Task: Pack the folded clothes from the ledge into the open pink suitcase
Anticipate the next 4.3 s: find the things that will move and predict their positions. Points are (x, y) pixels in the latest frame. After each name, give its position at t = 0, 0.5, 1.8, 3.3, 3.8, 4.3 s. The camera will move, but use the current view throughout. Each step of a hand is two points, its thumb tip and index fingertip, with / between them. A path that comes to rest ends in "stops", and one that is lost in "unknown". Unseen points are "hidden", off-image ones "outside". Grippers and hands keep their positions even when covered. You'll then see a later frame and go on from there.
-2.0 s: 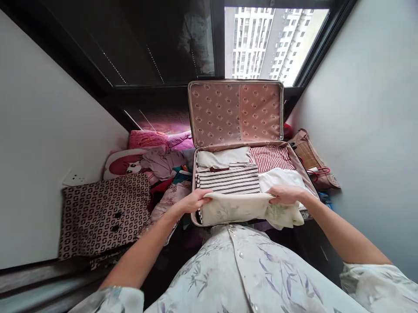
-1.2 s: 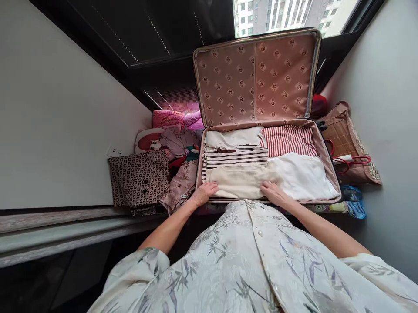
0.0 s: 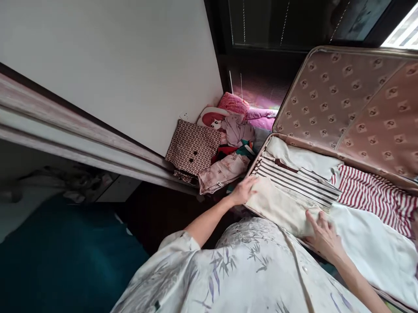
pale pink floral garment: (223, 172) (221, 170) hidden (294, 170) stops
navy, olive and red sweater: hidden hidden hidden (221, 167) (238, 175) (277, 191)
left hand: (251, 193)/(253, 180) (210, 177)/(209, 173) unknown

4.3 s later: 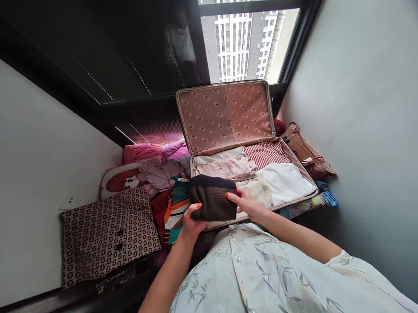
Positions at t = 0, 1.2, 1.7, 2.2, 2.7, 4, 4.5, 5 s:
navy, olive and red sweater: (213, 197) (270, 149) (275, 166) (276, 172) stops
teal and orange patterned garment: (178, 209) (178, 209) (178, 209) (178, 209) (178, 209) (127, 226) (127, 223) (138, 183)

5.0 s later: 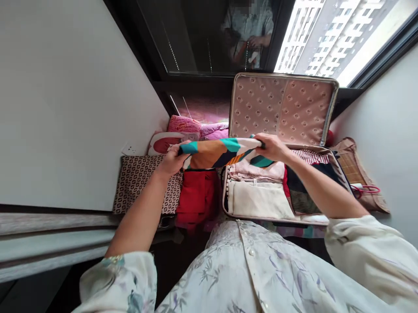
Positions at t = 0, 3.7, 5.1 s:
teal and orange patterned garment: (222, 152) (272, 199) (272, 199)
red garment: (197, 198) (210, 196) (302, 161)
left hand: (191, 149)/(199, 150) (202, 201)/(201, 194) (289, 176)/(291, 162)
right hand: (256, 148)/(252, 145) (219, 186)/(210, 176) (324, 164)/(326, 156)

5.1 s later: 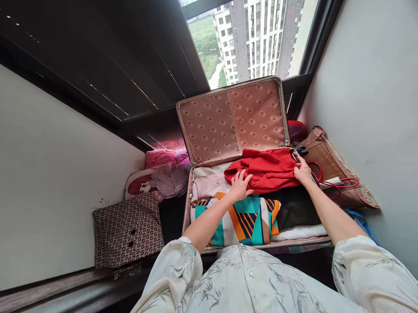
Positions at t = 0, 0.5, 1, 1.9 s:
left hand: (252, 191)/(252, 175) (256, 185)/(254, 173) (260, 175)/(255, 166) (177, 194)/(172, 190)
right hand: (292, 166)/(295, 155) (272, 177)/(270, 168) (272, 176)/(270, 169) (251, 215)/(244, 204)

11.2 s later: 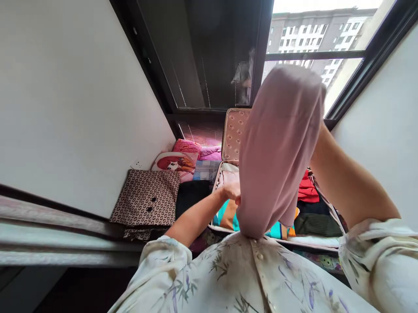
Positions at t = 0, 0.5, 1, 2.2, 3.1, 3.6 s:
lilac garment: (278, 148) (251, 185) (245, 193) (242, 191) (249, 192) (249, 192)
left hand: (253, 202)/(254, 195) (243, 179)/(248, 186) (238, 211)/(236, 199) (248, 201)/(246, 185) (176, 218)/(175, 215) (191, 216)/(181, 213)

